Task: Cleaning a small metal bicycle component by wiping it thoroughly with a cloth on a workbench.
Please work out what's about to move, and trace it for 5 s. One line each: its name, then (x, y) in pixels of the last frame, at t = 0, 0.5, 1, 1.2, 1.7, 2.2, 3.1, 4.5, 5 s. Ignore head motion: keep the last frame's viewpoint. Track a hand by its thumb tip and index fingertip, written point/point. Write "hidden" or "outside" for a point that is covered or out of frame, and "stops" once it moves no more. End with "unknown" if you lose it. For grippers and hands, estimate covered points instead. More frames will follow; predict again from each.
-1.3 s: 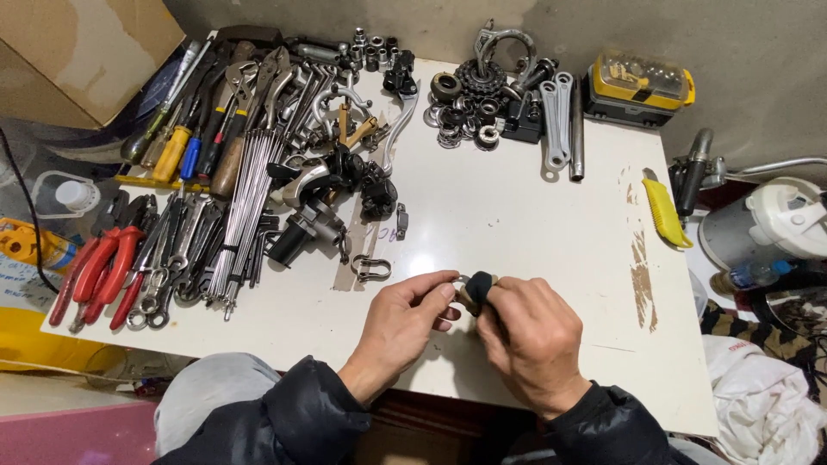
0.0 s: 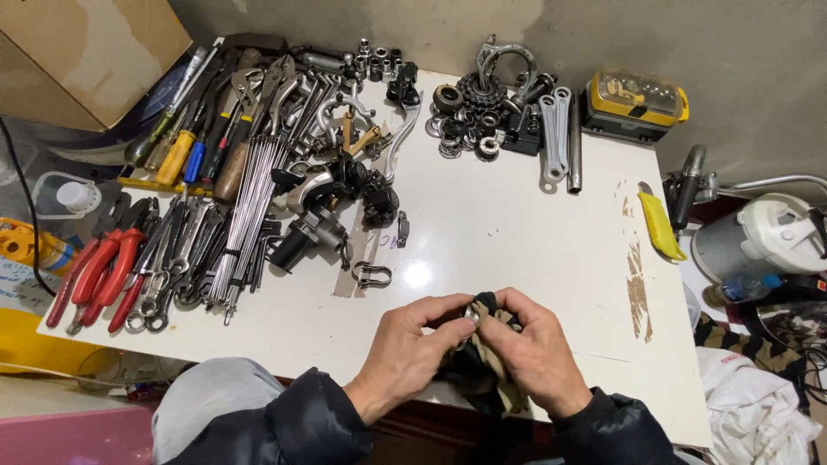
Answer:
small metal clamp: (470, 319) (462, 336) (464, 340) (467, 339) (466, 326) (464, 323) (459, 317) (461, 311) (470, 333)
black and tan cloth: (486, 354) (481, 324) (478, 335) (486, 339) (479, 331) (462, 321) (486, 359) (480, 307) (483, 340)
left hand: (472, 325)/(477, 301) (471, 320)/(478, 326) (473, 321)/(473, 341) (473, 328)/(479, 323) (464, 309)/(471, 316) (451, 296)/(458, 292) (461, 297)/(464, 290) (451, 294)/(461, 289) (467, 315)/(477, 319)
right hand: (476, 314)/(473, 321) (476, 323)/(480, 322) (483, 326)/(482, 331) (477, 323)/(479, 333) (486, 315)/(479, 304) (460, 338)/(458, 315) (484, 335)/(471, 340) (506, 298)/(498, 282) (488, 310)/(482, 313)

